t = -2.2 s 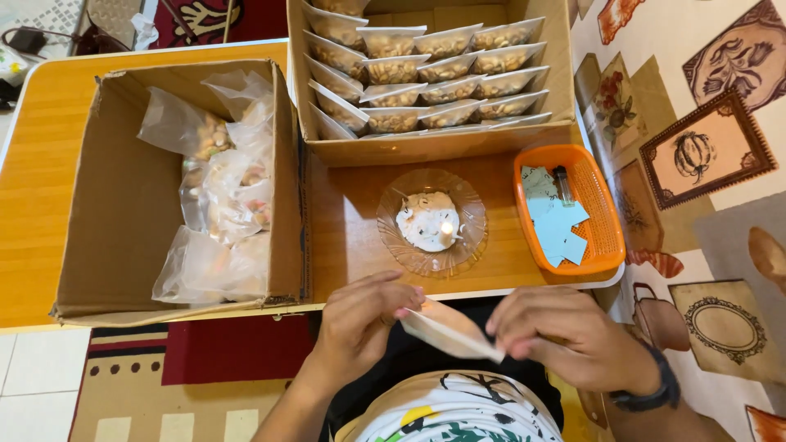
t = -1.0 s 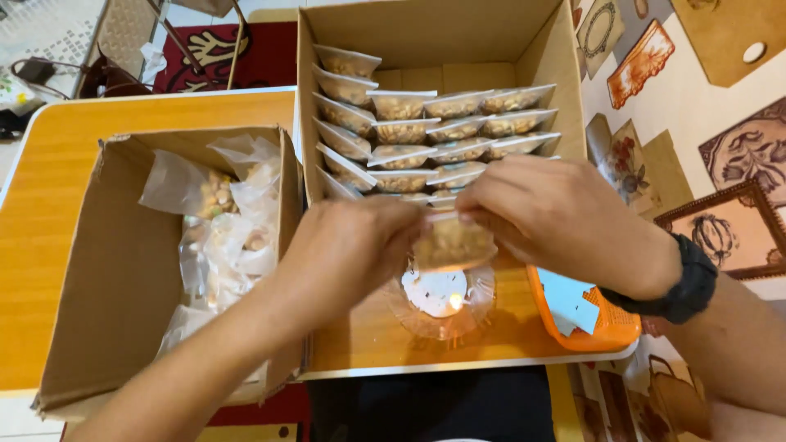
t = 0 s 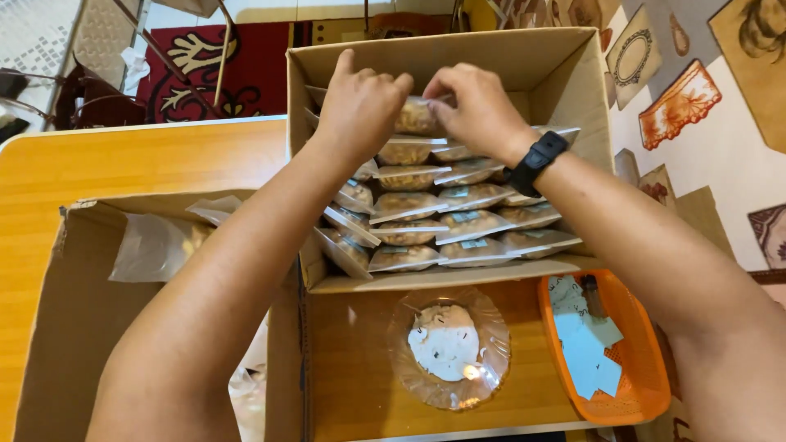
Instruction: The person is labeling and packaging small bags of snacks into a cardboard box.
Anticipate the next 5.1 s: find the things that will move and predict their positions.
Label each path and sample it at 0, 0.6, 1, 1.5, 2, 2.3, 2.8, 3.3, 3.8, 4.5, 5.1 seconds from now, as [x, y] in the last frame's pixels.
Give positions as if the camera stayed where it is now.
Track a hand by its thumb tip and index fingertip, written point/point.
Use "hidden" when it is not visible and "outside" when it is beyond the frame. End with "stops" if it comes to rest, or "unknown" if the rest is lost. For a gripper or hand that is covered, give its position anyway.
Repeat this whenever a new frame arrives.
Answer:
clear bag of round colorful biscuits: [176, 318] [176, 318] [176, 318] [176, 318] [176, 318] [176, 318] [184, 307] [135, 332] [48, 431] outside outside
left hand: [381, 101]/[392, 103] [375, 107]/[380, 107] [378, 134]/[370, 138] [283, 329]/[291, 325] [94, 420]/[108, 402] [134, 367]/[143, 353] [180, 344]/[179, 321] [104, 321]/[109, 326] [2, 391]/outside outside outside
right hand: [433, 103]/[430, 103] [435, 123]/[432, 112] [447, 116]/[465, 137] [407, 414]/[405, 394] outside outside outside outside outside outside/[386, 435] outside

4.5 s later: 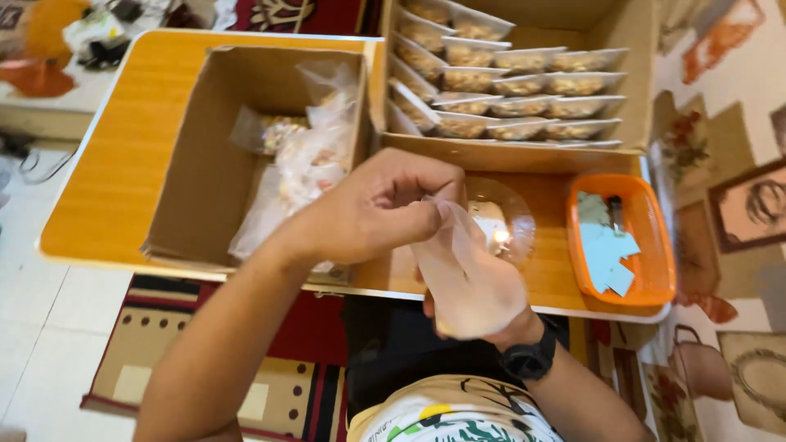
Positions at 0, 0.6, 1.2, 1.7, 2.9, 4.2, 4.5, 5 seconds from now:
clear bag of round colorful biscuits: [469, 280] [527, 232] [519, 234] [494, 226] [473, 207] [470, 218] [482, 250] [505, 271]
left hand: [440, 213]/[418, 226] [532, 295]/[522, 251] [548, 291]/[521, 232] [523, 266]/[495, 211] [493, 230]/[464, 178] [509, 234]/[474, 196] [517, 290]/[492, 236] [509, 313]/[503, 278]
right hand: [460, 273]/[445, 206] [512, 308]/[521, 271] [534, 278]/[519, 283] [503, 300]/[509, 297] [489, 316]/[483, 314] [447, 314]/[444, 315] [557, 239]/[534, 232] [565, 224]/[555, 224]

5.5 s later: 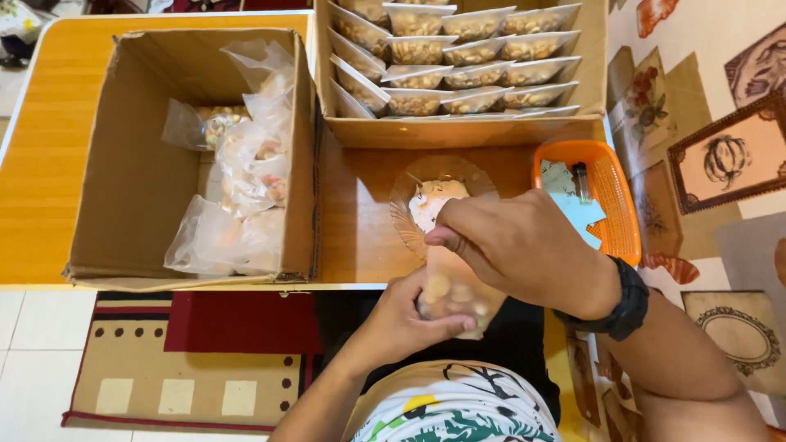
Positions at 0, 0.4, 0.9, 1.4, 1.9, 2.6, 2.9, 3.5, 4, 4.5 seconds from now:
clear bag of round colorful biscuits: [462, 285] [473, 279] [462, 265] [456, 265] [460, 265] [451, 267] [456, 274] [497, 279] [539, 281] [509, 276]
left hand: [475, 324]/[465, 295] [477, 337]/[473, 298] [466, 319]/[457, 280] [459, 315]/[448, 270] [460, 317]/[452, 259] [462, 316]/[449, 259] [465, 325]/[460, 272] [493, 334]/[487, 282] [535, 331]/[529, 286] [509, 326]/[502, 281]
right hand: [433, 233]/[461, 236] [496, 194]/[504, 188] [509, 246]/[504, 216] [521, 250]/[518, 248] [497, 238]/[497, 209] [491, 268]/[499, 268] [514, 281]/[527, 274] [592, 201]/[585, 198] [572, 245]/[577, 237] [592, 224]/[594, 218]

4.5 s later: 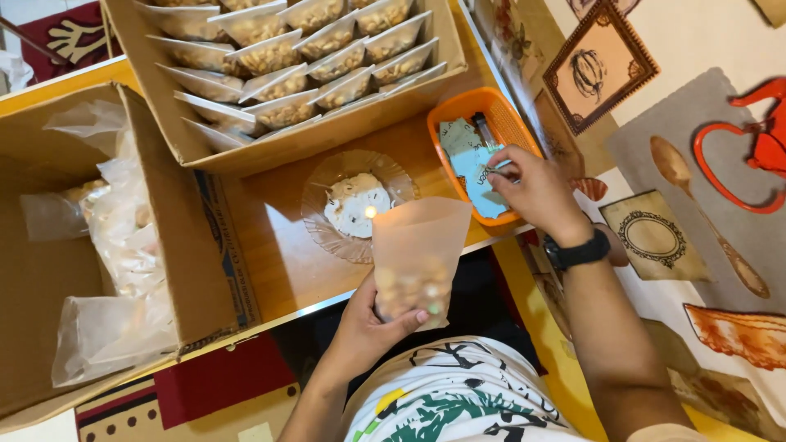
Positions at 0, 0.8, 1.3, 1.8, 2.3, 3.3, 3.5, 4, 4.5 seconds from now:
clear bag of round colorful biscuits: [416, 263] [368, 273] [314, 288] [299, 314] [291, 300] [301, 296] [295, 298] [301, 335] [339, 347]
light blue paper label: [496, 173] [375, 204] [305, 293] [291, 333] [285, 321] [324, 329] [309, 339] [298, 376] [332, 394]
left hand: [427, 315]/[415, 268] [376, 330]/[359, 275] [332, 339]/[309, 284] [332, 348]/[308, 290] [325, 339]/[305, 292] [291, 331]/[306, 286] [285, 330]/[308, 286] [290, 375]/[329, 324] [346, 384]/[365, 342]
right hand: [490, 178]/[490, 170] [404, 199]/[358, 202] [314, 270]/[317, 272] [319, 282]/[333, 296] [311, 342]/[296, 291] [324, 306]/[349, 287] [309, 316]/[346, 290] [311, 306]/[319, 301] [264, 314]/[266, 307]

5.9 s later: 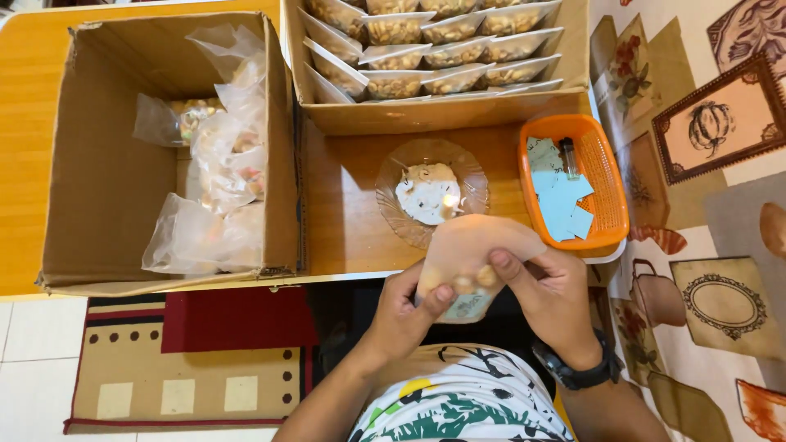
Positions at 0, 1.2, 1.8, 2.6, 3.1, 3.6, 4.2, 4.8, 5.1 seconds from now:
clear bag of round colorful biscuits: [472, 268] [458, 275] [449, 277] [446, 280] [436, 280] [442, 280] [440, 275] [438, 266] [436, 266]
light blue paper label: [467, 303] [458, 300] [450, 302] hidden hidden hidden hidden hidden hidden
left hand: [452, 287]/[449, 293] [417, 261]/[414, 252] [403, 260]/[400, 253] [394, 272]/[404, 266] [398, 278]/[406, 271] [395, 278]/[402, 276] [397, 277]/[391, 250] [386, 264]/[385, 240] [398, 267]/[397, 233]
right hand: [500, 252]/[488, 251] [504, 248]/[507, 239] [503, 248]/[506, 240] [503, 269]/[501, 259] [488, 285]/[483, 238] [501, 259]/[496, 260] [491, 257]/[510, 218] [494, 254]/[494, 231] [497, 256]/[483, 239]

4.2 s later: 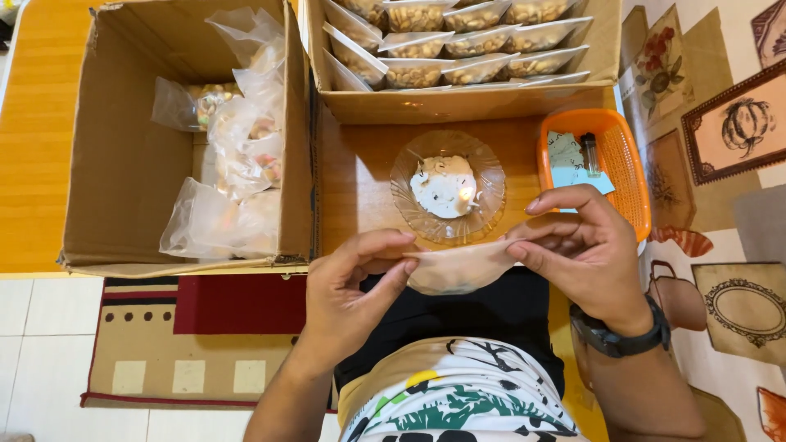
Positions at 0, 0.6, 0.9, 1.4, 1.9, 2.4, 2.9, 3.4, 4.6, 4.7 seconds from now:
clear bag of round colorful biscuits: [459, 268] [457, 259] [456, 258] [435, 265] [447, 273] [457, 263] [464, 265] [448, 266] [453, 288] [443, 281]
left hand: [416, 268]/[411, 240] [405, 255]/[406, 230] [418, 259]/[419, 223] [418, 277]/[435, 245] [427, 274]/[428, 269] [414, 259]/[421, 254] [407, 264]/[423, 268] [393, 260]/[410, 262] [441, 279]/[442, 279] [458, 289]/[445, 258]
right hand: [512, 252]/[533, 213] [516, 248]/[517, 225] [519, 251]/[505, 233] [450, 268]/[448, 260] [475, 267]/[475, 253] [510, 246]/[514, 235] [530, 254]/[523, 250] [509, 263]/[503, 251] [457, 279]/[453, 269] [454, 280]/[450, 270]

